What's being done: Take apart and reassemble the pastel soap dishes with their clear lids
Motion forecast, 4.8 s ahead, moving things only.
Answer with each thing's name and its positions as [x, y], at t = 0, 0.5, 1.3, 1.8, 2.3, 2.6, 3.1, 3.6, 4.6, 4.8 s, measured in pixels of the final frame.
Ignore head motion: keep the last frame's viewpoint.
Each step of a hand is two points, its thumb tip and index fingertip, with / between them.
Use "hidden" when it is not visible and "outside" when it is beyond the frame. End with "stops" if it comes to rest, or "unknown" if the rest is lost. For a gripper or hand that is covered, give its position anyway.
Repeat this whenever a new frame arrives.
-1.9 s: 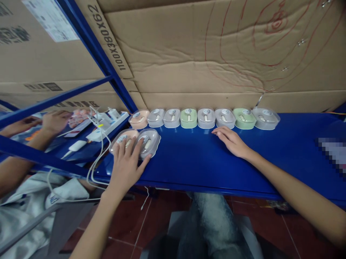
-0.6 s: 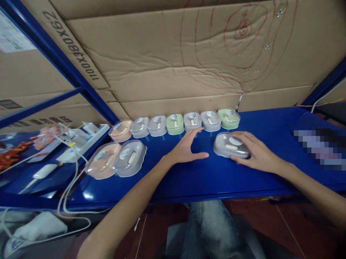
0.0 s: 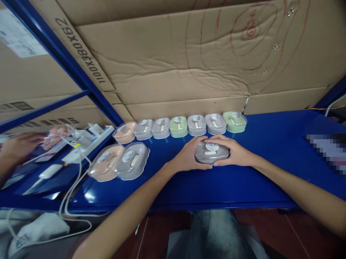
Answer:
clear lid of lavender soap dish: [212, 148] [211, 149] [220, 137] [253, 140] stops
right hand: [213, 166]/[204, 143] [213, 166]/[205, 143] [222, 146]/[216, 130] [252, 149]/[249, 131] [252, 150]/[246, 133] [251, 150]/[245, 132] [224, 166]/[215, 133] [211, 168]/[202, 142] [211, 168]/[206, 144] [212, 166]/[208, 145]

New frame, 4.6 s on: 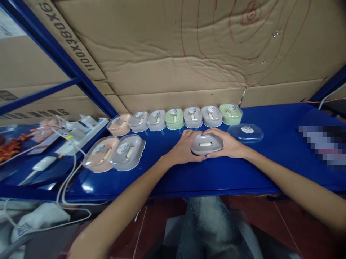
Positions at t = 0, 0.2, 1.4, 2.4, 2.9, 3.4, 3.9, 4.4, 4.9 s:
lavender-gray soap dish shell: [207, 144] [207, 143] [225, 115] [229, 113] [208, 130] [208, 137] [206, 141] stops
cream base of lavender soap dish: [205, 145] [206, 145] [206, 144] [206, 144] [205, 146] [206, 152] [205, 153] [205, 144] [205, 144]
left hand: [205, 159]/[205, 135] [205, 159]/[205, 134] [205, 159]/[203, 131] [205, 158]/[201, 142] [207, 156]/[194, 117] [205, 152]/[198, 119] [202, 155]/[200, 127] [203, 156]/[201, 131] [203, 158]/[202, 132]
right hand: [206, 158]/[202, 136] [207, 157]/[204, 136] [239, 106]/[216, 109] [243, 102]/[222, 112] [213, 138]/[208, 127] [208, 150]/[205, 128] [207, 154]/[203, 130] [207, 155]/[202, 132] [207, 157]/[202, 134]

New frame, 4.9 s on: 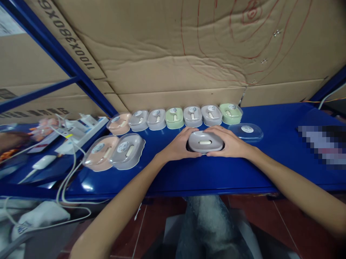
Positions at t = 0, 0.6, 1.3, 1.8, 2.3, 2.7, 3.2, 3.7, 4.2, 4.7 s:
clear lid of lavender soap dish: [247, 132] [247, 132] [247, 132] [242, 130] [238, 125] [235, 121] [208, 137] stops
left hand: [202, 157]/[202, 131] [202, 157]/[202, 133] [202, 158]/[202, 133] [202, 157]/[202, 133] [202, 157]/[201, 133] [202, 157]/[201, 133] [205, 158]/[198, 125] [206, 159]/[198, 126] [206, 159]/[200, 127] [207, 157]/[208, 128]
right hand: [207, 157]/[202, 134] [207, 157]/[201, 135] [206, 158]/[200, 134] [229, 135]/[229, 126] unknown

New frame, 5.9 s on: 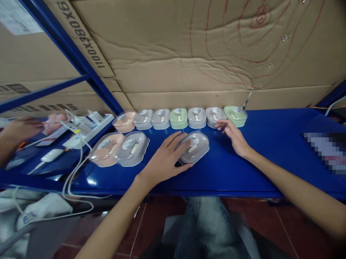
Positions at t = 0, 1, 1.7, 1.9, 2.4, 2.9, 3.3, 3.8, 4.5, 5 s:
lavender-gray soap dish shell: [194, 148] [158, 147] stops
clear lid of lavender soap dish: [194, 145] [158, 143] [158, 143] [159, 144] [155, 144] stops
cream base of lavender soap dish: [193, 149] [158, 148] stops
green soap dish shell: [236, 117] [236, 117] [236, 117] [236, 117] [235, 117] [241, 119] [249, 131] [223, 143] [216, 139] [217, 139]
clear lid of green soap dish: [236, 112] [236, 112] [236, 112] [236, 112] [235, 113] [242, 116] [250, 127] [222, 138] [215, 135] [215, 136]
cream base of green soap dish: hidden hidden hidden hidden hidden hidden [248, 133] [220, 144] [212, 142] [212, 142]
left hand: [192, 163]/[193, 142] [163, 157]/[156, 142] [164, 157]/[155, 142] [167, 156]/[158, 136] [221, 137]/[219, 125] [215, 140]/[214, 138] [217, 142]/[215, 129] [221, 158]/[221, 128] [216, 154]/[213, 128] [214, 154]/[211, 127]
right hand: [224, 127]/[217, 123] [222, 128]/[214, 129] [220, 128]/[213, 131] [221, 129]/[218, 126] [229, 126]/[234, 113] [233, 124]/[248, 114] [248, 139]/[252, 125] [227, 155]/[215, 130] [216, 152]/[213, 129] [216, 153]/[212, 128]

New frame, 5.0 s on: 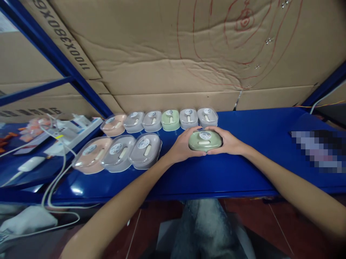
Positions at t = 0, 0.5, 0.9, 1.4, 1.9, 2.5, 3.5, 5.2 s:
green soap dish shell: [205, 141] [205, 143] [205, 143] [206, 143] [206, 143] [205, 144] [205, 142] [236, 110]
clear lid of green soap dish: [205, 137] [216, 126] [240, 110] [235, 118] [234, 118] stops
left hand: [206, 155]/[203, 128] [207, 156]/[196, 120] [206, 155]/[201, 127] [207, 155]/[203, 129] [207, 156]/[203, 129] [204, 157]/[202, 130] [205, 157]/[198, 128] [205, 157]/[199, 133]
right hand: [207, 154]/[203, 129] [215, 136]/[213, 118] [231, 117]/[247, 107] [228, 124]/[242, 116] [228, 121]/[240, 110] [203, 158]/[198, 134] [202, 151]/[205, 136] [239, 105]/[238, 117]

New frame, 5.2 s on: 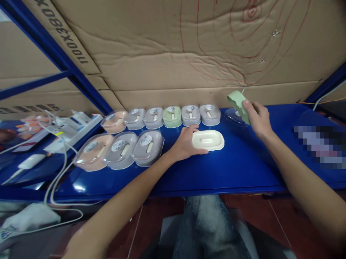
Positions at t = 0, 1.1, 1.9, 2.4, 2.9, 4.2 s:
green soap dish shell: [240, 106] [234, 120] [234, 121] [234, 121] [239, 112] [209, 138]
right hand: [243, 101]/[241, 113] [229, 125]/[238, 119] [227, 127]/[237, 114] [228, 128]/[238, 113] [230, 116]/[244, 107] [208, 151]/[205, 135]

